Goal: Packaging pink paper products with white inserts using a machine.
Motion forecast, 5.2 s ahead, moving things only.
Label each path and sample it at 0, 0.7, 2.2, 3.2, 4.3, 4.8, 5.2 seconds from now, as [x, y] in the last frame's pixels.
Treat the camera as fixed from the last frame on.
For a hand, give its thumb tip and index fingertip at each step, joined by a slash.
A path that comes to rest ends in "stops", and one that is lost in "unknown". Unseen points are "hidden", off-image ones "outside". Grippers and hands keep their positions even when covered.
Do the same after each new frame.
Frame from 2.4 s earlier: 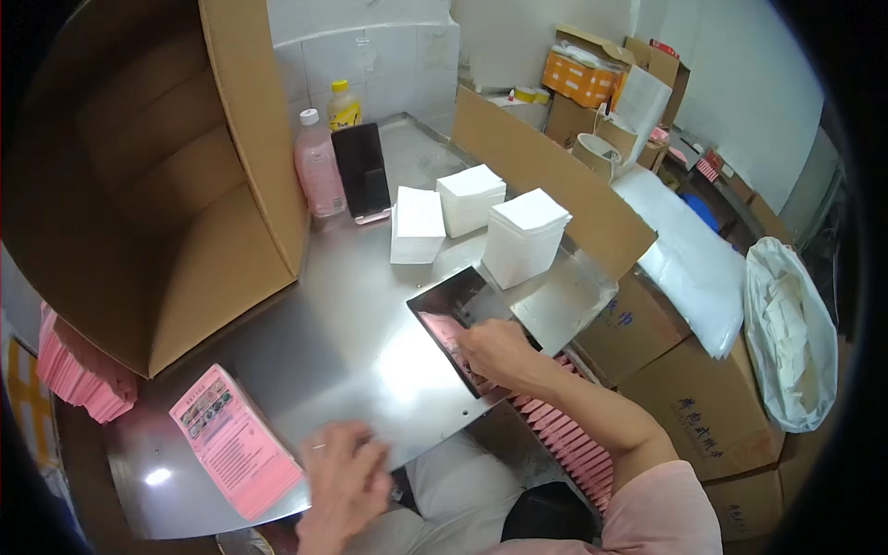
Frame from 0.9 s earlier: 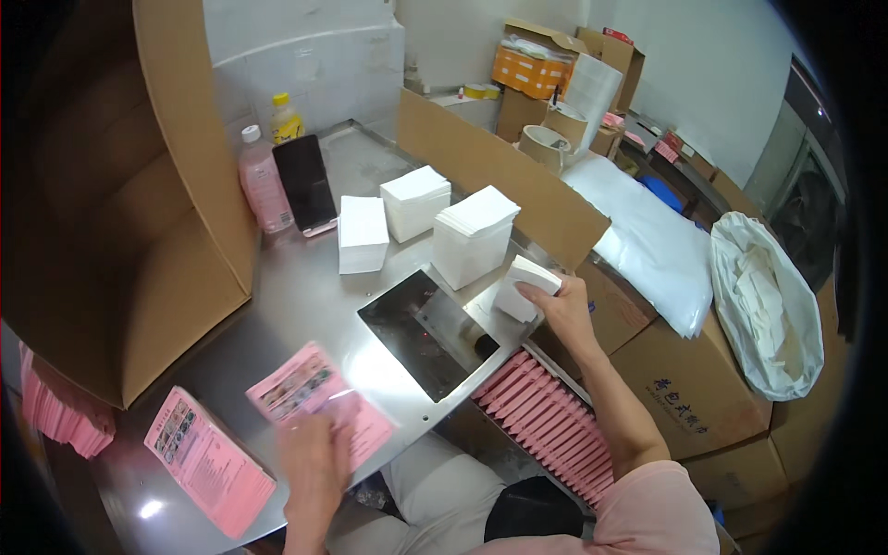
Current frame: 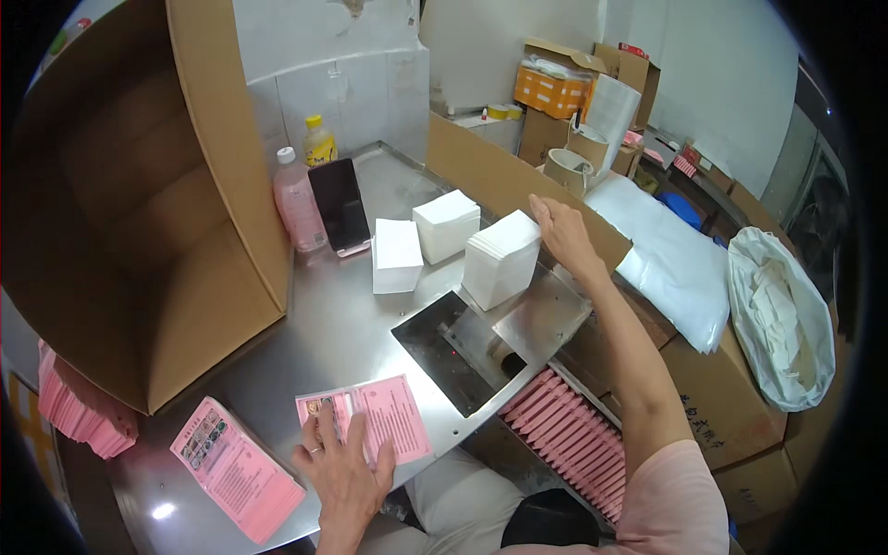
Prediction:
pink printed tissue sleeve: [364, 422] [361, 424] [368, 411] [367, 412] [389, 384] [414, 390] [414, 390]
left hand: [386, 449]/[359, 419] [384, 448]/[347, 429] [395, 443]/[353, 425] [397, 443]/[353, 427] [406, 446]/[385, 407] [398, 524]/[368, 496] [376, 549]/[346, 524]
right hand: [534, 202]/[537, 206] [486, 257]/[495, 251] [492, 256]/[511, 255] [502, 252]/[500, 237] [394, 393]/[392, 380] [494, 260]/[498, 229] [517, 264]/[519, 237]

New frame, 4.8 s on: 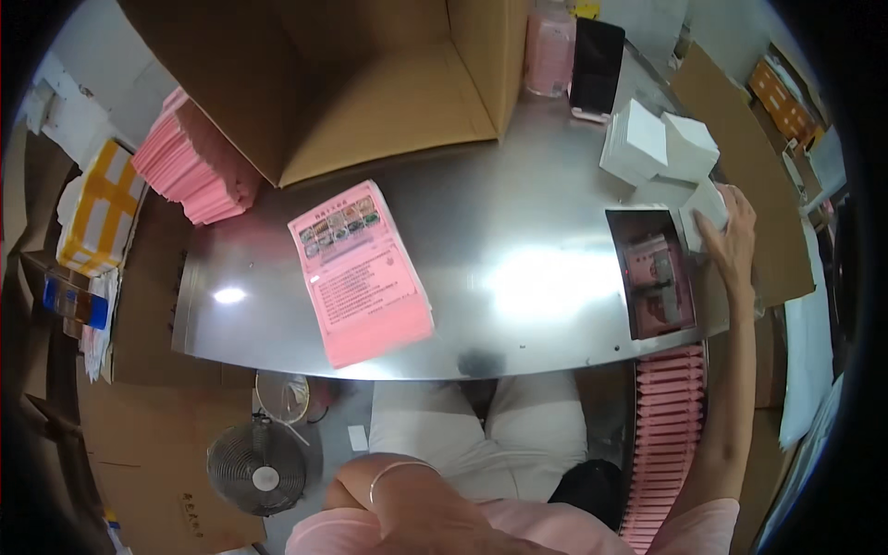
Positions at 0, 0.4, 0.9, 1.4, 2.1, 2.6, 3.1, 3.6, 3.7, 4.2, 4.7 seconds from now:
pink printed tissue sleeve: [355, 261] [355, 261] [355, 261] [356, 262] [565, 300] [548, 278] [566, 302] [597, 273] [613, 267] [659, 283] hidden
pink printed tissue sleeve: hidden hidden hidden hidden [362, 263] [362, 263] [362, 263] [362, 263] [362, 263] [344, 254] [577, 282]
white tissue insert: hidden hidden [737, 215] [731, 216] [555, 338] [543, 286] hidden hidden hidden hidden hidden
white tissue insert: hidden hidden hidden hidden hidden [730, 218] [726, 224] [598, 255] hidden hidden hidden
white tissue insert: hidden hidden hidden hidden hidden hidden hidden hidden hidden [731, 227] [558, 330]
left hand: [535, 423]/[530, 376] [506, 446]/[497, 401] [453, 496]/[449, 455] [346, 285]/[338, 252] [540, 351]/[547, 299] [560, 329]/[542, 281] [564, 337]/[558, 295] [538, 342]/[558, 286] [525, 352]/[545, 310] [338, 284]/[336, 269] [551, 351]/[558, 276]
right hand: [709, 213]/[723, 188] [723, 232]/[735, 209] [731, 223]/[730, 228] [727, 226]/[723, 233] [581, 357]/[569, 328] [712, 239]/[720, 222] [712, 255]/[717, 226] [603, 267]/[602, 254] [617, 276]/[615, 267] [715, 241]/[717, 240] [572, 342]/[568, 308]

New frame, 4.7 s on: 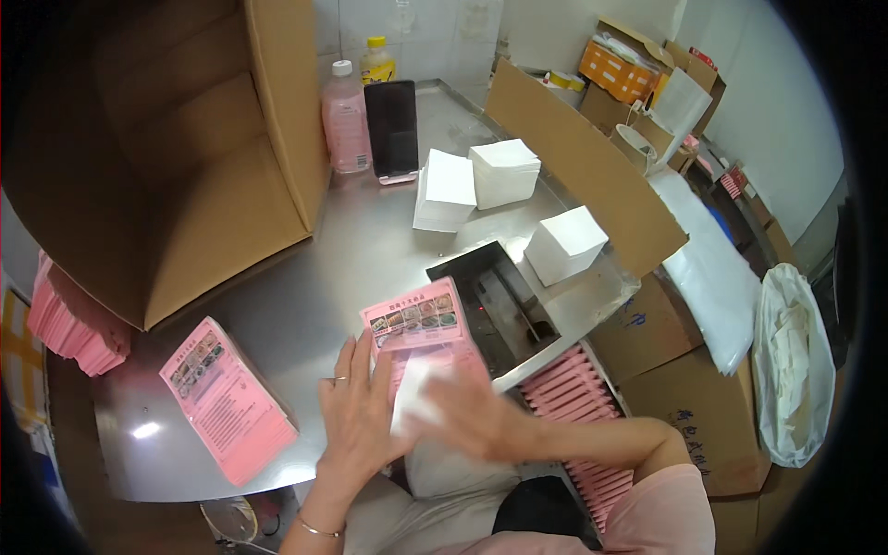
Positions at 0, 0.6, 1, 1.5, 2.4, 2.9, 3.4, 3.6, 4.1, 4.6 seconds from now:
pink printed tissue sleeve: [423, 343] [392, 348] [404, 350] [411, 370] [515, 309] hidden hidden hidden hidden hidden
pink printed tissue sleeve: [222, 394] [222, 394] [222, 394] [222, 394] [224, 385] [395, 359] [424, 366] [419, 347] [388, 357] [429, 373]
white tissue insert: [418, 394] [385, 345] hidden hidden hidden hidden hidden hidden hidden hidden
white tissue insert: hidden [568, 226] [570, 226] [419, 385] hidden hidden hidden hidden hidden hidden
white tissue insert: hidden hidden hidden hidden [570, 230] [571, 228] [421, 364] [397, 357] hidden hidden
white tissue insert: hidden hidden hidden hidden hidden hidden hidden hidden [570, 233] [470, 292]
left hand: [424, 412]/[400, 346] [412, 381]/[386, 344] [429, 398]/[387, 367] [413, 416]/[393, 351] [213, 415]/[201, 400] [409, 400]/[400, 388] [428, 418]/[407, 366] [435, 403]/[396, 336] [413, 387]/[381, 347] [420, 420]/[405, 371]
right hand: [437, 399]/[419, 372] [555, 246]/[559, 244] [574, 249]/[569, 223] [427, 414]/[407, 396] [562, 255]/[566, 241] [564, 246]/[570, 252] [473, 371]/[448, 350] [422, 372]/[410, 347] [553, 255]/[559, 249] [491, 337]/[473, 313]

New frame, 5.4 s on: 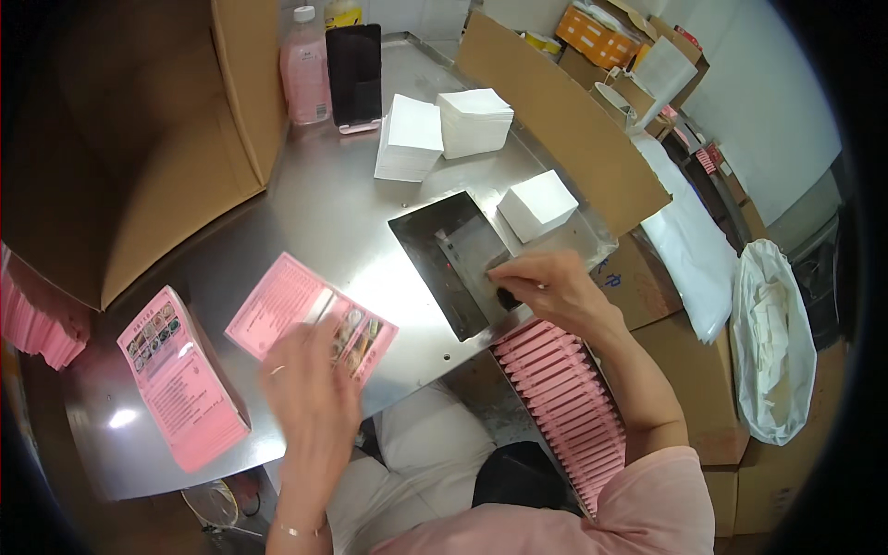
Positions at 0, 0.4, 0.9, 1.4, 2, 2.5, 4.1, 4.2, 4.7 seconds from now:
pink folded tissue packet: hidden hidden [513, 324] [514, 320] [508, 329] [486, 392] [433, 250] [431, 261] [485, 268]
pink printed tissue sleeve: [175, 372] [175, 372] [175, 372] [175, 372] [175, 372] [175, 372] [187, 360] [194, 357] [357, 340]
left hand: [323, 370]/[303, 320] [418, 405]/[423, 371] [486, 363]/[493, 334] [495, 357]/[498, 351] [486, 371]/[495, 363] [450, 430]/[452, 424] [191, 371]/[178, 355] [194, 373]/[189, 369] [349, 351]/[342, 346]
right hand: [514, 279]/[504, 269] [529, 353]/[526, 342] [517, 361]/[521, 350] [519, 356]/[523, 351] [523, 352]/[524, 345] [531, 342]/[529, 334] [425, 298]/[430, 284] [438, 293]/[440, 293] [527, 212]/[533, 216]

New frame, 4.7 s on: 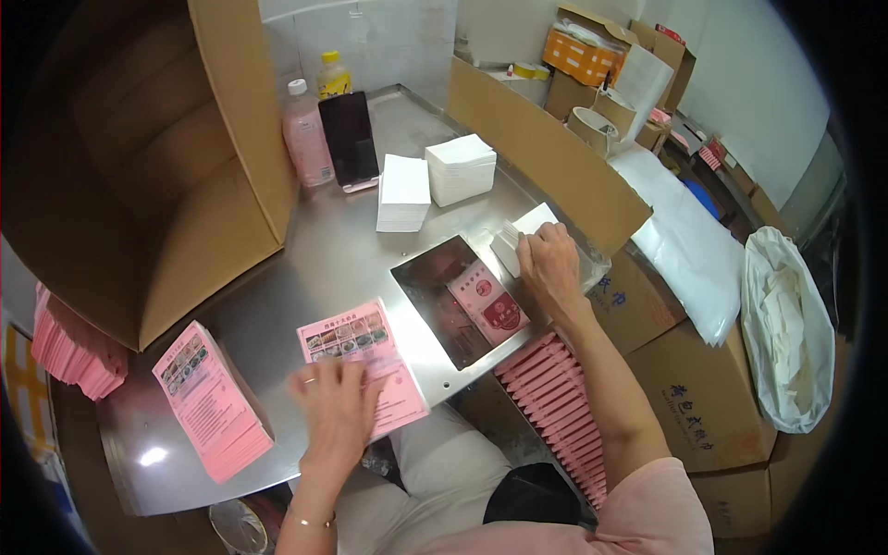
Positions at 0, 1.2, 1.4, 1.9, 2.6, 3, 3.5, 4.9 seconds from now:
pink printed tissue sleeve: [364, 372] [382, 351] [395, 356] [411, 368] [485, 304] [485, 304] hidden hidden
pink printed tissue sleeve: [207, 395] [207, 395] [207, 395] [207, 395] [204, 392] [297, 355] [387, 335] [447, 303]
white tissue insert: hidden [528, 231] [524, 229] [427, 323] hidden hidden hidden hidden
white tissue insert: hidden hidden hidden hidden [534, 231] [529, 232] [382, 318] hidden
left hand: [361, 383]/[354, 378] [402, 385]/[368, 355] [409, 380]/[381, 359] [404, 404]/[391, 358] [200, 417]/[190, 404] [302, 399]/[298, 384] [406, 381]/[368, 331] [400, 417]/[398, 380]
right hand: [521, 244]/[528, 246] [515, 250]/[518, 248] [519, 247]/[519, 245] [459, 353]/[443, 330] [515, 256]/[524, 244] [526, 249]/[525, 237] [388, 370]/[383, 354] [452, 312]/[450, 308]

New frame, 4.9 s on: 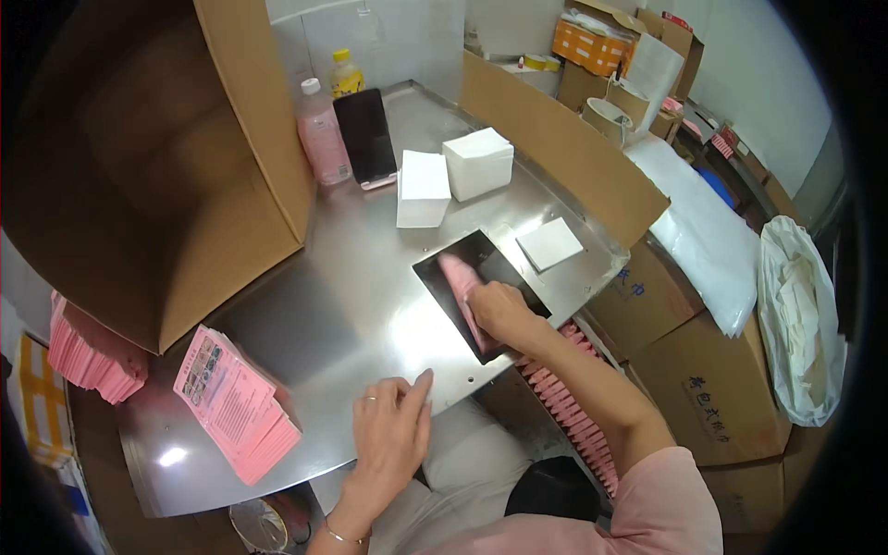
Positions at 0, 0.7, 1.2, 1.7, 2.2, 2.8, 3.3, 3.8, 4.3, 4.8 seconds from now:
pink printed tissue sleeve: [468, 298] [512, 315] hidden hidden hidden hidden hidden hidden hidden hidden
pink printed tissue sleeve: [228, 394] [219, 390] [221, 384] [369, 349] [370, 353] [403, 360] [404, 341] [385, 358] [404, 355] [416, 332]
stack of white tissues: [549, 244] [488, 115] hidden hidden hidden hidden hidden hidden hidden hidden
stack of white tissues: [477, 162] [477, 162] [514, 192] [524, 198] [524, 198] [524, 198] [524, 198] [535, 227] [544, 234] [544, 234]
white tissue insert: hidden hidden hidden [526, 170] [570, 163] [566, 253] [397, 324] hidden hidden hidden
left hand: [423, 412]/[422, 376] [236, 410]/[226, 406] [234, 410]/[227, 407] [384, 382]/[377, 376] [387, 378]/[379, 375] [421, 389]/[414, 379] [415, 386]/[383, 331] [414, 381]/[376, 354] [425, 379]/[390, 353] [427, 390]/[407, 328]
right hand: [473, 307]/[471, 304] [492, 136]/[492, 132] [510, 197]/[516, 194] [522, 188]/[525, 191] [573, 181]/[570, 169] [562, 258]/[561, 249] [405, 379]/[384, 354] [522, 244]/[538, 217] [546, 233]/[541, 225] [418, 352]/[405, 337]

